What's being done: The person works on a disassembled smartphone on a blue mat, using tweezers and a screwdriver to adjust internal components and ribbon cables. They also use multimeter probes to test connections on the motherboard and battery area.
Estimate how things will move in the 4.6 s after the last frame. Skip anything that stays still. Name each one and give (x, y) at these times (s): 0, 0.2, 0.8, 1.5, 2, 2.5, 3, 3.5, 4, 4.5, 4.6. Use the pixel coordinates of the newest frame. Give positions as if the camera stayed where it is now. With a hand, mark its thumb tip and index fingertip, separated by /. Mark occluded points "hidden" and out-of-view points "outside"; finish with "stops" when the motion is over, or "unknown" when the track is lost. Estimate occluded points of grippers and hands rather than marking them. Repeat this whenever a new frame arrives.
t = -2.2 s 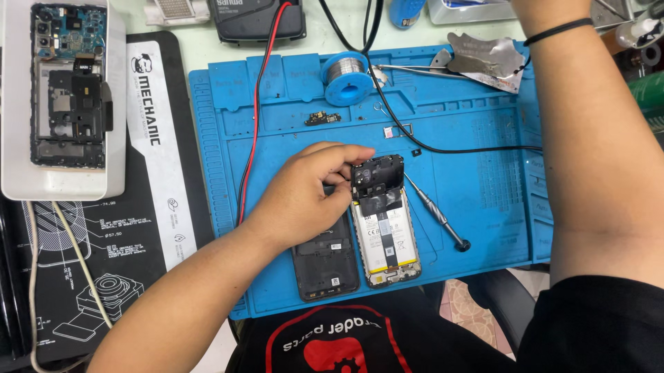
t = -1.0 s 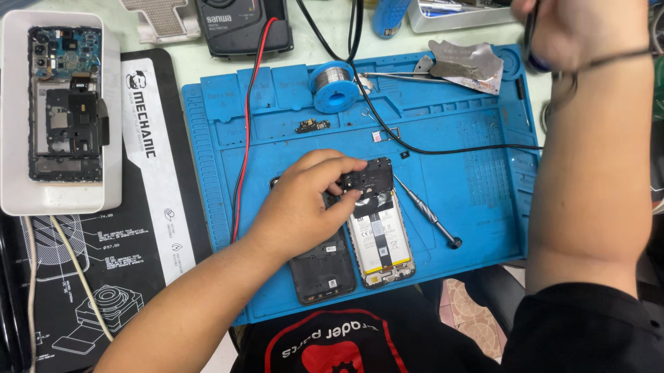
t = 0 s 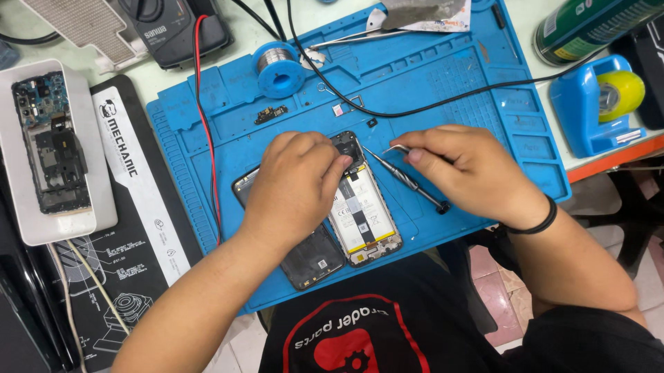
curved metal tweezers: (427, 155) (418, 173) (402, 169) (388, 170) (387, 172) (374, 177) (370, 176) (386, 178) (369, 176) stops
right hand: (409, 159)/(398, 146) (403, 181)/(392, 164) (392, 173)/(382, 160) (383, 172)/(377, 160) (383, 173)/(379, 164) (369, 180)/(365, 171) (367, 180)/(364, 171) (367, 175)/(365, 170) (365, 180)/(368, 174) (366, 181)/(370, 177) (370, 182)/(370, 176)

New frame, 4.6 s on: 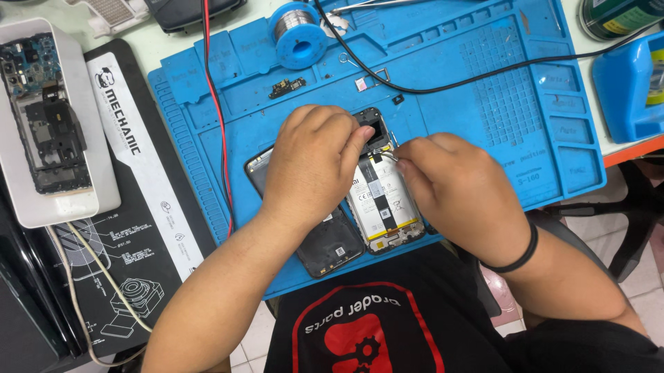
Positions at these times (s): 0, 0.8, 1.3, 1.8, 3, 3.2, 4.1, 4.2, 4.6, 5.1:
curved metal tweezers: (399, 162) (442, 150) (473, 151) (450, 192) (388, 164) (397, 156) (414, 145) (413, 143) (435, 115) (444, 134)
black plastic motherboard cover: (370, 127) (363, 129) (365, 131) (366, 128) (360, 135) (362, 135) (364, 131) (363, 131) (372, 135) (377, 150)
silver precision screwdriver: (408, 133) (408, 133) (441, 152) (429, 172) stops
left hand: (371, 132)/(354, 137) (376, 152)/(361, 146) (364, 156)/(359, 136) (365, 152)/(358, 147) (353, 174)/(334, 108) (354, 172)/(337, 118) (356, 166)/(333, 120) (351, 164)/(333, 119) (347, 166)/(342, 126) (367, 167)/(354, 154)
right hand: (400, 164)/(401, 158) (422, 155)/(428, 133) (443, 151)/(453, 131) (420, 194)/(422, 168) (392, 164)/(380, 143) (395, 156)/(383, 141) (388, 161)/(386, 137) (392, 167)/(384, 133) (404, 130)/(399, 103) (412, 154)/(407, 131)

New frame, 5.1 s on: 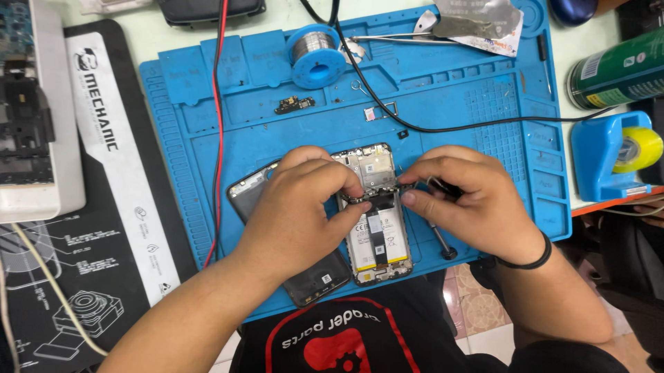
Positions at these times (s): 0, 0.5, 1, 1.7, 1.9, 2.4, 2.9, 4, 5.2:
curved metal tweezers: (441, 186) (398, 190) (397, 198) (410, 184) (388, 194) (390, 196) (412, 175) (424, 155) (446, 162)
black plastic motherboard cover: (376, 194) (374, 199) (371, 204) (367, 199) (367, 200) (370, 200) (371, 197) (325, 178) (349, 176)
left hand: (365, 210)/(354, 197) (359, 215)/(352, 202) (363, 217)/(355, 200) (363, 211)/(353, 197) (364, 212)/(353, 198) (359, 200)/(359, 196) (357, 196)/(359, 197) (298, 174)/(299, 170) (332, 201)/(324, 163)
right hand: (407, 200)/(406, 178) (410, 208)/(398, 187) (403, 214)/(394, 194) (399, 201)/(393, 186) (399, 203)/(398, 191) (402, 201)/(398, 188) (407, 196)/(388, 180) (414, 172)/(410, 150) (436, 172)/(444, 157)

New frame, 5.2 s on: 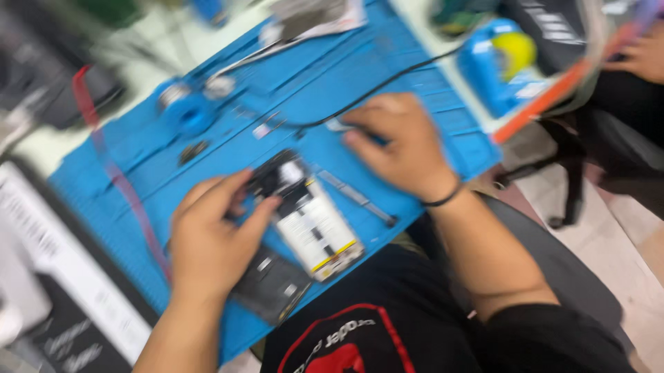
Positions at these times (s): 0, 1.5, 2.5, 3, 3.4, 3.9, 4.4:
curved metal tweezers: (348, 126) (392, 139) (392, 139) (392, 139) (389, 132) (409, 129) (409, 129)
black plastic motherboard cover: (278, 177) (286, 176) (293, 178) (293, 178) (293, 178) (299, 174) (295, 170)
left hand: (270, 206)/(246, 176) (304, 201)/(259, 164) (250, 286)/(218, 268) (233, 297)/(219, 301) (249, 292)/(231, 300) (295, 268)/(251, 261) (323, 190)/(246, 153)
right hand: (350, 140)/(348, 123) (310, 188)/(311, 181) (408, 118)/(404, 106) (448, 59)/(444, 60) (434, 121)/(437, 116) (357, 187)/(342, 169) (328, 174)/(320, 166)

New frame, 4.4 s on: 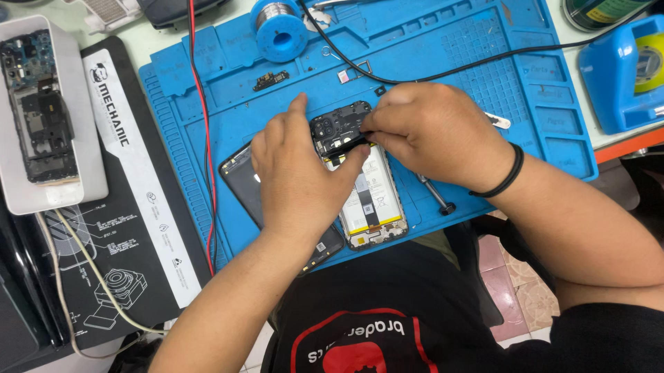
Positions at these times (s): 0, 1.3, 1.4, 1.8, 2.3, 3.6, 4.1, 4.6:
black plastic motherboard cover: (341, 130) (346, 122) (347, 121) (349, 126) (348, 125) (346, 121) (342, 115) (342, 114)
left hand: (363, 156)/(299, 95) (359, 146)/(321, 102) (359, 147)/(321, 102) (358, 148)/(321, 101) (360, 149)/(323, 104) (334, 151)/(316, 102) (327, 128)/(318, 99) (323, 111)/(317, 100)
right hand: (373, 140)/(367, 129) (368, 131)/(367, 122) (369, 129)/(369, 119) (374, 144)/(343, 98) (374, 139)/(345, 97) (376, 115)/(368, 99) (365, 143)/(347, 84) (365, 170)/(355, 148)

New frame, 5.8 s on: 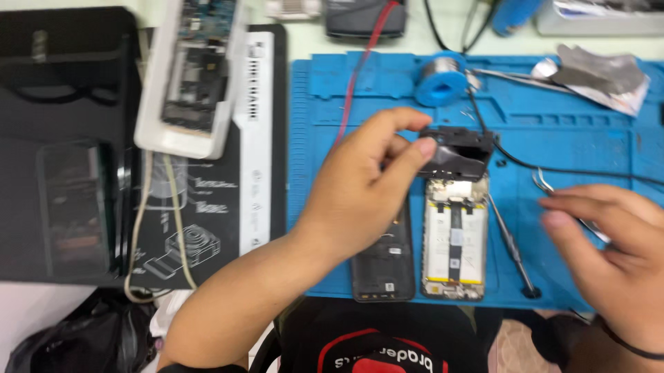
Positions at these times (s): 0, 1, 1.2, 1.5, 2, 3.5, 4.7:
curved metal tweezers: (571, 210) (552, 192) (553, 193) (556, 194) (560, 196) (555, 194) (551, 192)
black plastic motherboard cover: (458, 153) (349, 144) (374, 179) (386, 185) (388, 185) (368, 169) (294, 107)
dark phone back cover: (382, 249) (382, 249) (382, 249) (382, 249) (389, 229) (360, 202) (289, 152)
left hand: (419, 150)/(416, 127) (320, 145)/(317, 131) (359, 181)/(351, 164) (394, 239)/(340, 165) (420, 271)/(366, 184) (382, 252)/(320, 161) (396, 205)/(421, 158)
right hand: (547, 217)/(553, 208) (568, 179)/(568, 191) (567, 178)/(568, 190) (569, 182)/(572, 188) (569, 183)/(574, 189) (565, 185)/(568, 195) (564, 186)/(569, 194)

